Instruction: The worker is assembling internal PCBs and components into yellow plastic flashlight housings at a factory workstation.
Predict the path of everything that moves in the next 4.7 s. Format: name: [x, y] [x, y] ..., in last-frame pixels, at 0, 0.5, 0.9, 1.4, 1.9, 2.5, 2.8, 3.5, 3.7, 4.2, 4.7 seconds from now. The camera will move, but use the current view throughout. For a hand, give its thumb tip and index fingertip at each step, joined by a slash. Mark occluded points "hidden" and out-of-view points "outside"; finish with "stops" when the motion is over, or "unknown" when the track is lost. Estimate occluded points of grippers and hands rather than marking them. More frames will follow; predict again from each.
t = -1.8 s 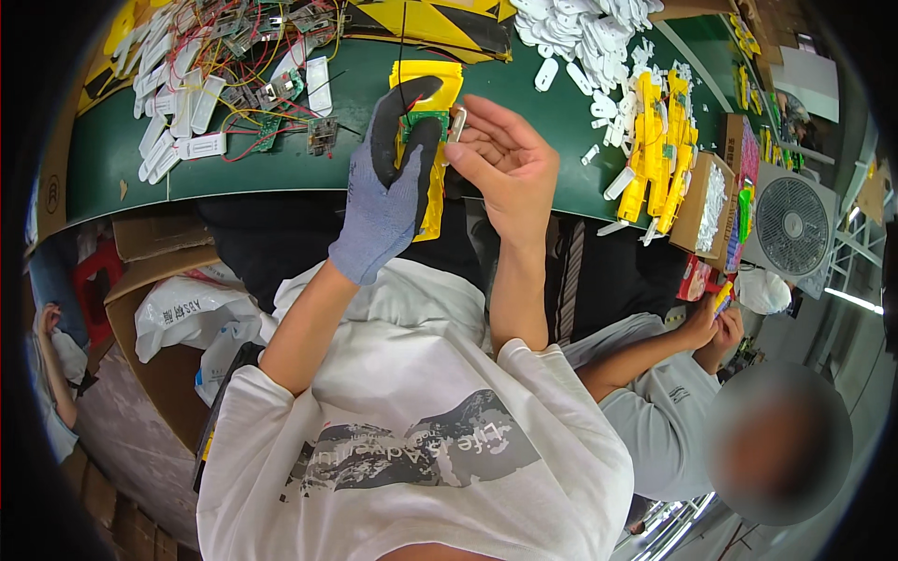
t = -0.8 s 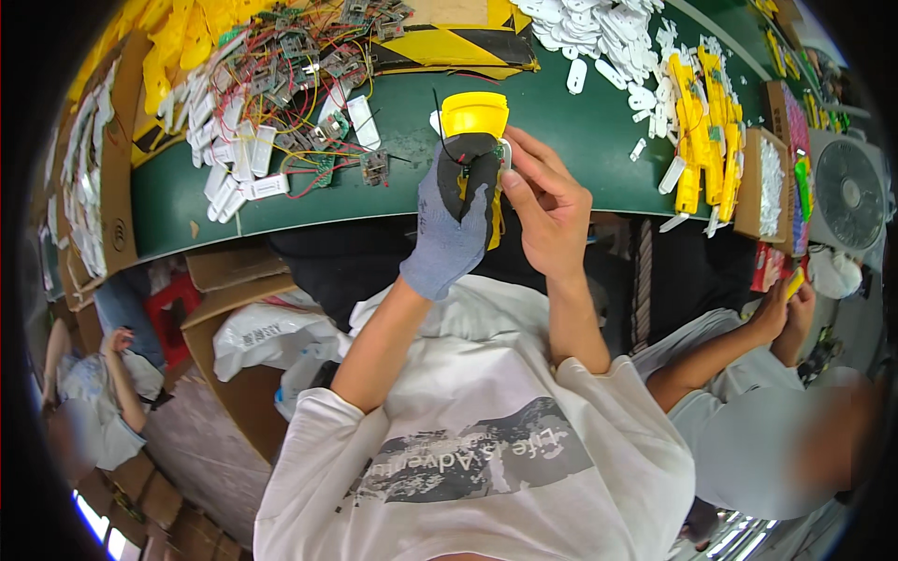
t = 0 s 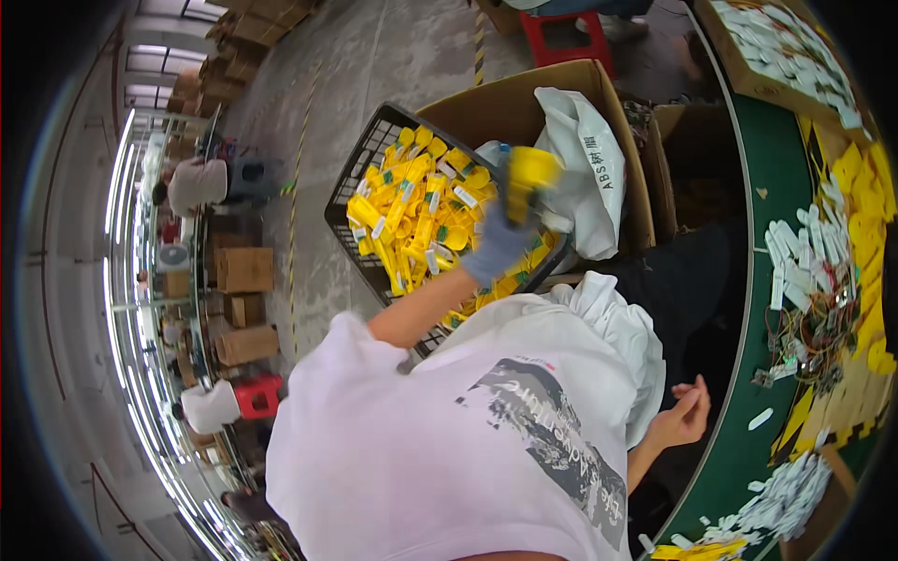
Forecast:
left hand: [533, 207]/[522, 193] [515, 159]/[507, 132] [692, 255]/[715, 244] [729, 179]/[712, 180] [723, 189]/[711, 168] [714, 188]/[702, 169] [719, 196]/[703, 166] stops
right hand: [695, 390]/[698, 377] [692, 407]/[697, 399] [642, 453]/[663, 457] [640, 472]/[648, 467] [664, 489]/[653, 503] stops

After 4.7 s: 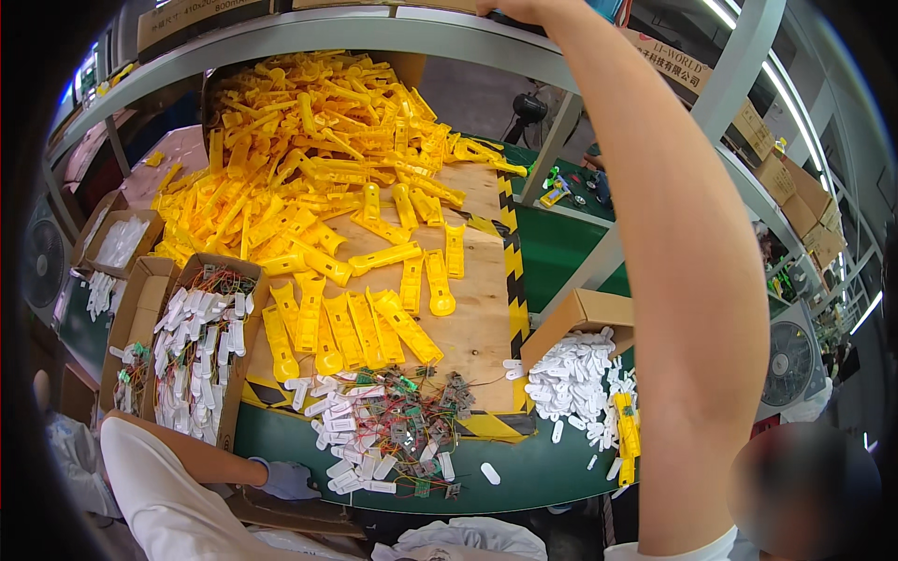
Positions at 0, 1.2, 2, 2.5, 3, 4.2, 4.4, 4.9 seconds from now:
smartphone: [514, 21] [534, 0] hidden hidden hidden hidden hidden hidden
left hand: [321, 497]/[298, 488] [320, 494]/[297, 486] [301, 496]/[314, 491] [322, 497]/[300, 487] [340, 477]/[322, 464] [319, 497]/[295, 488] [319, 493]/[297, 486] [319, 488]/[294, 496]
right hand: [479, 8]/[523, 8] [505, 2]/outside outside unknown

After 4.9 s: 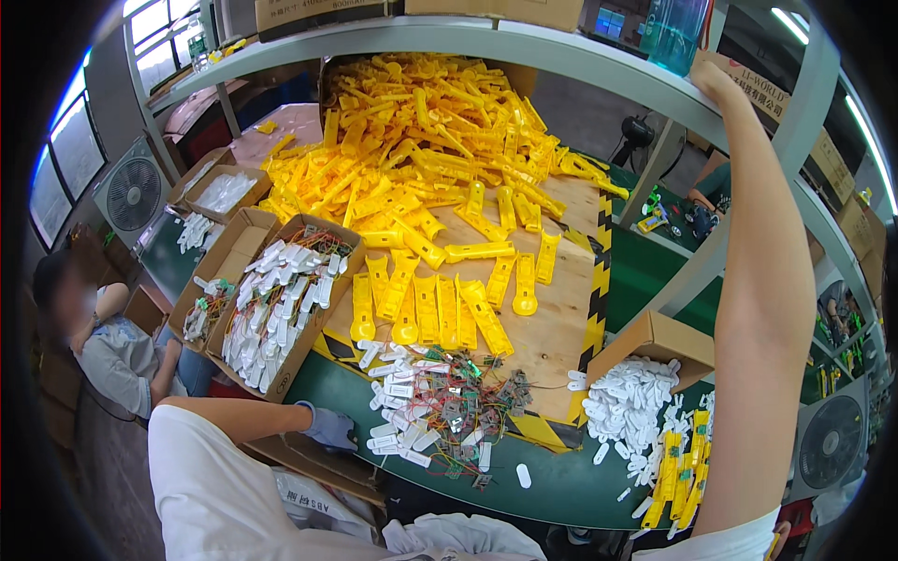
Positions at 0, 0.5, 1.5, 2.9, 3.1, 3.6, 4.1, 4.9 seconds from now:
yellow flashlight housing: [397, 288] [397, 288] hidden [438, 499] [479, 513] outside outside [425, 536]
green circuit board with wires: hidden hidden [485, 478] [578, 452] [561, 483] [574, 478] [446, 514] [458, 494]
left hand: [355, 448]/[329, 448] [360, 448]/[333, 450] [422, 279]/[408, 255] [476, 482]/[459, 446] [512, 502]/[514, 477] [483, 553]/[481, 530] [420, 499]/[413, 482] [415, 482]/[392, 451]
right hand: [686, 65]/[692, 63] [687, 72]/[688, 74] [512, 485]/[503, 483] [591, 456]/[586, 433] [576, 487]/[568, 469] [557, 489]/[584, 468] [459, 533]/[465, 533] [474, 510]/[474, 500]

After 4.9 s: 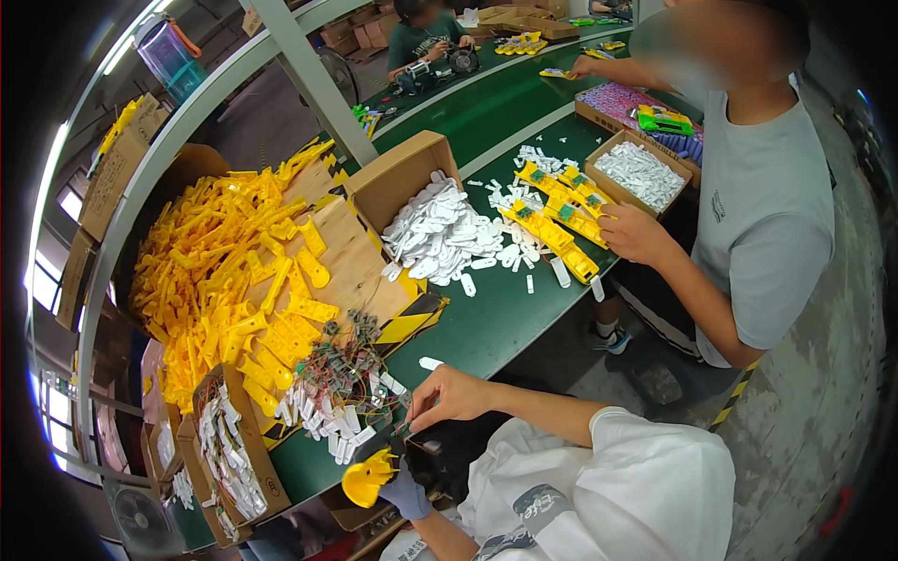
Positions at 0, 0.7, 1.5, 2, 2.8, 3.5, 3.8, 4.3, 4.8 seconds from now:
yellow flashlight housing: [369, 478] [392, 439] [434, 402] [440, 400] [433, 387] [424, 416] [430, 419] [421, 400] [422, 418]
green circuit board with wires: [403, 429] [430, 429] [429, 388] [434, 385] [427, 392] [422, 398] [425, 403] [426, 407] [424, 425]
left hand: [399, 455]/[357, 452] [404, 439]/[385, 428] [408, 401]/[423, 382] [427, 394]/[437, 382] [443, 412]/[413, 390] [399, 420]/[408, 398] [402, 417]/[416, 398] [416, 415]/[405, 398] [438, 438]/[404, 425]
right hand: [415, 428]/[411, 422] [435, 420]/[433, 417] [432, 379]/[431, 373] [437, 379]/[436, 371] [440, 394]/[420, 386] [431, 401]/[414, 376] [437, 409]/[416, 396] [425, 409]/[422, 392] [435, 427]/[423, 413]

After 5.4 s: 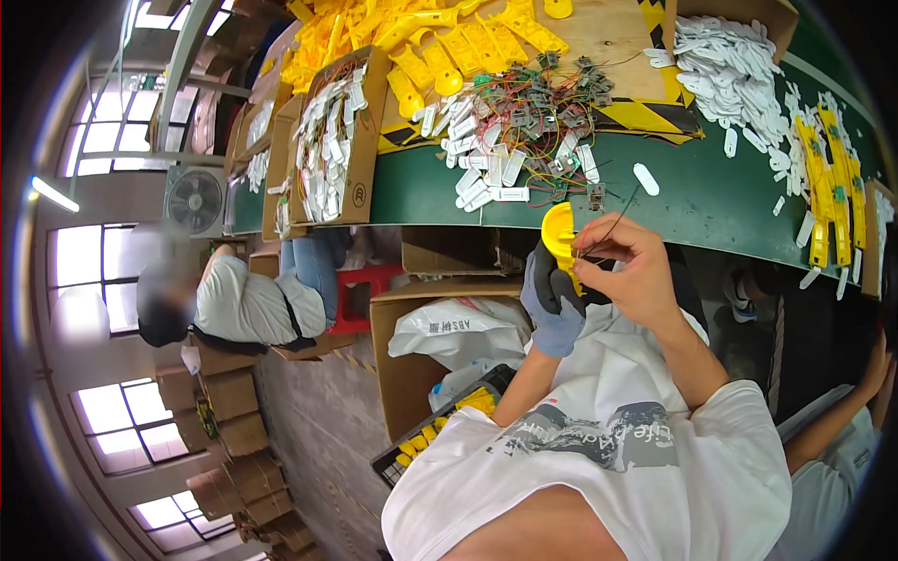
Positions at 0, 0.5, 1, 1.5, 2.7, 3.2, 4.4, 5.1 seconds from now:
yellow flashlight housing: [561, 245] [540, 263] [479, 273] hidden hidden hidden hidden hidden
green circuit board with wires: [577, 252] [582, 246] [588, 240] [592, 239] [705, 494] [664, 337] [624, 252] [592, 222]
yellow flashlight housing: hidden hidden hidden hidden hidden [386, 102] [557, 265] [588, 243]
left hand: [557, 264]/[549, 234] [538, 287]/[522, 258] [453, 276]/[456, 257] [449, 265]/[432, 268] [447, 28]/[438, 19] [375, 89]/[363, 62] [536, 269]/[546, 248] [564, 240]/[577, 218]
right hand: [581, 267]/[584, 250] [557, 283]/[561, 268] [581, 248]/[581, 233] [587, 245]/[589, 227] outside/[712, 526] [635, 353]/[652, 318] [631, 251]/[630, 233] [600, 223]/[600, 208]

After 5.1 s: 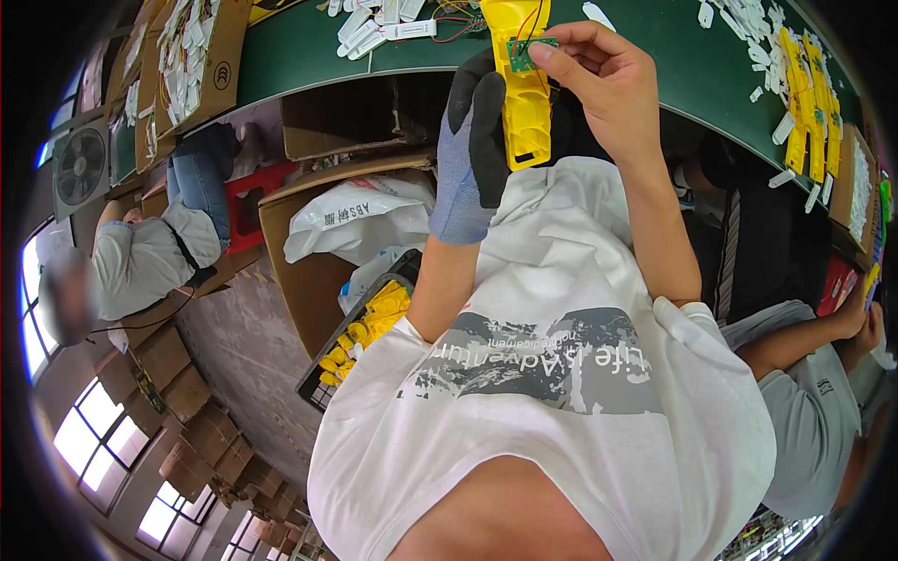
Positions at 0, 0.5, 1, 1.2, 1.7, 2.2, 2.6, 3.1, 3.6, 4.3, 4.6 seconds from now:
green circuit board with wires: [529, 55] [531, 57] [515, 68] [504, 66] [507, 93] [529, 83] [556, 66] [516, 60] [457, 55] [501, 40] [518, 41]
yellow flashlight housing: [522, 81] [523, 83] [520, 98] [511, 97] [511, 116] [534, 107] [558, 93] [525, 58] [436, 37] [503, 60] [517, 59]
small white plastic switch piece: hidden hidden hidden hidden hidden [702, 19] [628, 36] [597, 71] [541, 55] [523, 38] [536, 39]
left hand: [488, 74]/[506, 53] [499, 79]/[511, 59] [504, 73]/[512, 76] [489, 73]/[497, 76] [497, 103]/[498, 78] [527, 91]/[495, 48] [551, 66]/[546, 48] [532, 82]/[528, 62] [456, 62]/[425, 41] [492, 54]/[474, 23] [508, 56]/[494, 25]
right hand: [541, 56]/[540, 40] [539, 54]/[545, 46] [547, 53]/[545, 52] [531, 70]/[539, 78] [531, 96]/[539, 108] [694, 18]/[715, 24] [630, 48]/[621, 36] [592, 73]/[594, 72] [536, 69]/[537, 58] [528, 65]/[516, 17] [537, 69]/[533, 22]

